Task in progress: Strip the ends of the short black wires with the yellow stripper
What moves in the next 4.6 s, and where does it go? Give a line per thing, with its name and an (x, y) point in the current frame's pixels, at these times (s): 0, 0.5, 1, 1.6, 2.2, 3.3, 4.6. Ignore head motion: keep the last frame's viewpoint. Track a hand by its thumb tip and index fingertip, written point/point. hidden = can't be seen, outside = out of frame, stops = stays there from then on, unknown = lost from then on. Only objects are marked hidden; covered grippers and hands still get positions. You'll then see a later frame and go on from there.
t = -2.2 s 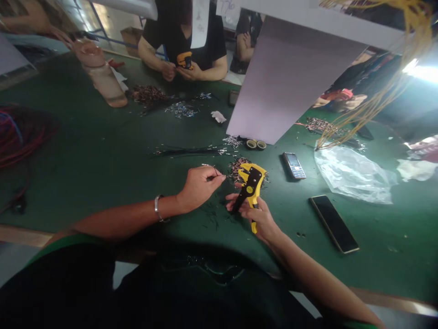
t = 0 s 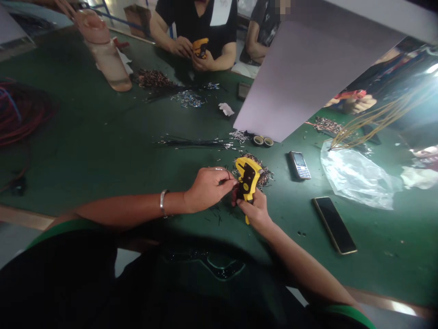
yellow and black wire stripper: (248, 181) (247, 180) (246, 182) (246, 181) (245, 180) (271, 175) (270, 182)
left hand: (234, 180)/(235, 188) (234, 181)/(235, 188) (235, 180)/(235, 188) (235, 181)/(233, 187) (237, 179)/(234, 183) (237, 181)/(233, 184) (235, 173)/(230, 174)
right hand: (238, 201)/(236, 193) (237, 199)/(236, 193) (238, 199)/(238, 195) (239, 198)/(238, 195) (239, 198)/(239, 194) (253, 196)/(252, 178) (249, 203)/(248, 186)

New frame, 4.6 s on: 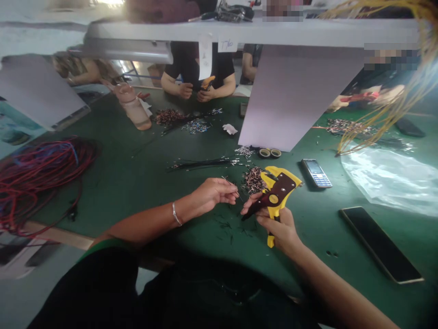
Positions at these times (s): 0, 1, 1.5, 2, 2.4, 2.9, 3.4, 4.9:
yellow and black wire stripper: (276, 196) (256, 204) (256, 204) (256, 204) (256, 206) (257, 207) (254, 210) (244, 201)
short black wire: (231, 187) (216, 162) (219, 166) (221, 171) (222, 173) (222, 174) stops
left hand: (240, 189)/(236, 190) (223, 165)/(220, 169) (227, 170)/(223, 173) (229, 172)/(224, 175) (231, 174)/(225, 176) stops
right hand: (257, 218)/(254, 201) (250, 231)/(240, 212) (248, 232)/(239, 212) (249, 231)/(240, 212) (248, 231)/(240, 212) (246, 229)/(244, 218) (244, 230)/(245, 223) (241, 225)/(244, 218)

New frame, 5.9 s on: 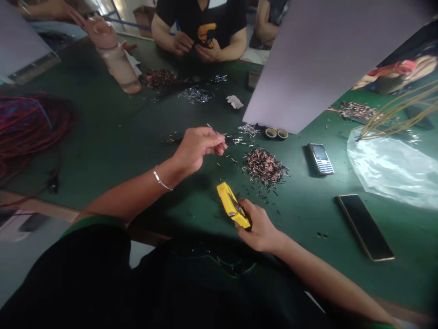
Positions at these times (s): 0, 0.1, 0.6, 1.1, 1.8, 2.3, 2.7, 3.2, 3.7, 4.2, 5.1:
yellow and black wire stripper: (233, 207) (232, 206) (261, 187) (263, 182) (265, 180) (263, 181) (258, 180) (255, 181) (254, 182) (255, 178) (262, 182)
short black wire: (218, 134) (220, 135) (219, 136) (229, 154) (239, 172) (239, 173) (240, 173) (242, 173) (241, 173) (243, 172) (229, 150)
left hand: (226, 139)/(220, 143) (228, 139)/(222, 145) (229, 139)/(224, 143) (240, 157)/(241, 156) (249, 178)/(249, 177) (250, 179)/(250, 177) (250, 179)/(247, 177) (253, 179)/(247, 177) (252, 180)/(247, 177) (252, 176)/(248, 176) (234, 148)/(231, 151)
right hand: (241, 225)/(237, 216) (241, 222)/(235, 210) (248, 208)/(247, 192) (249, 205)/(248, 189) (249, 200)/(246, 190) (248, 199)/(248, 190) (251, 200)/(251, 186) (253, 199)/(254, 185) (252, 199)/(252, 192) (251, 196)/(252, 194) (253, 206)/(249, 189)

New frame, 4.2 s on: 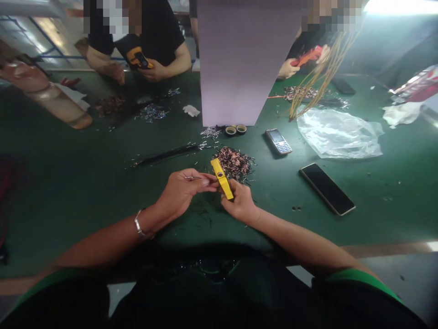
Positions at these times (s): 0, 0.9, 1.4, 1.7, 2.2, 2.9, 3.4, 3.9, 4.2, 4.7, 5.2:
yellow and black wire stripper: (222, 179) (226, 181) (221, 183) (218, 187) (217, 188) (218, 187) (222, 195) (226, 190) (221, 192) stops
short black wire: (202, 179) (187, 162) (185, 163) (184, 163) (182, 162) (175, 157) (171, 155) (178, 160) (184, 165) (184, 168) (189, 172)
left hand: (211, 180)/(208, 181) (189, 158)/(189, 162) (190, 161)/(189, 165) (190, 162)/(188, 165) (187, 160)/(185, 163) (180, 154)/(180, 159) (176, 154)/(176, 159) (186, 160)/(184, 166) (192, 164)/(190, 169) (196, 168)/(192, 173) (199, 172)/(195, 176)
right hand: (224, 197)/(224, 194) (225, 206)/(218, 191) (219, 210)/(213, 193) (219, 214)/(210, 196) (219, 215)/(209, 197) (221, 212)/(210, 200) (221, 215)/(214, 207) (223, 218)/(210, 201) (220, 220)/(207, 204) (224, 221)/(204, 204) (211, 217)/(208, 207)

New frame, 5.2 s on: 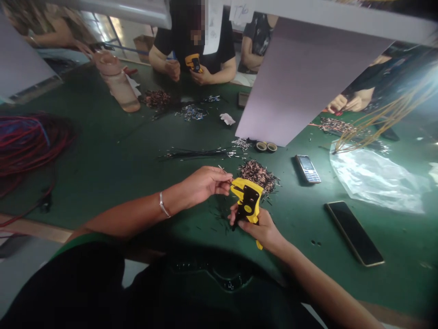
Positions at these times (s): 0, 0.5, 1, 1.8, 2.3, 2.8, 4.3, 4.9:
yellow and black wire stripper: (249, 204) (249, 206) (246, 205) (240, 202) (241, 199) (245, 201) (267, 196) (261, 198)
short black wire: (225, 175) (226, 175) (225, 174) (224, 172) (225, 173) (225, 174) (235, 194) (228, 169)
left hand: (235, 177)/(230, 180) (235, 179)/(230, 181) (236, 179)/(231, 181) (233, 176)/(227, 178) (232, 175)/(226, 177) (232, 176)/(226, 178) (245, 198)/(243, 203) (237, 173)/(234, 179)
right hand: (236, 223)/(233, 212) (235, 221)/(235, 216) (233, 220)/(236, 218) (232, 220)/(234, 215) (233, 220)/(236, 214) (233, 219)/(238, 216) (246, 212)/(247, 207) (242, 215)/(244, 208)

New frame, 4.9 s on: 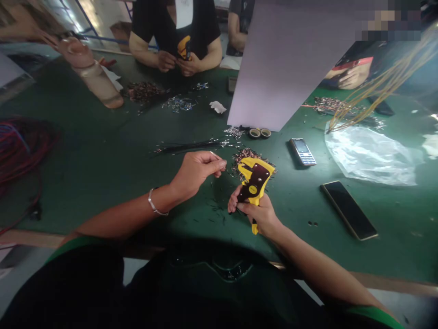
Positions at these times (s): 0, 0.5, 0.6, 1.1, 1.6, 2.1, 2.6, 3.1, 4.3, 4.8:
yellow and black wire stripper: (255, 186) (253, 173) (251, 169) (259, 165) (264, 163) (244, 172) (239, 177) stops
short black wire: (218, 159) (211, 150) (207, 149) (219, 163) (216, 159) (199, 138) (203, 143) (205, 145) (202, 144) (205, 147)
left hand: (228, 163)/(225, 169) (220, 154)/(217, 160) (219, 154)/(216, 159) (228, 168)/(226, 172) (225, 164)/(223, 166) (207, 142)/(205, 147) (212, 147)/(208, 152) (214, 150)/(209, 154) (213, 146)/(208, 152) (215, 150)/(210, 155)
right hand: (237, 204)/(238, 197) (231, 193)/(233, 183) (232, 188)/(235, 177) (235, 180)/(238, 174) (240, 181)/(245, 173) (230, 197)/(228, 184) (227, 205)/(223, 190) (224, 207)/(222, 195) (225, 202)/(223, 188) (224, 203)/(223, 191)

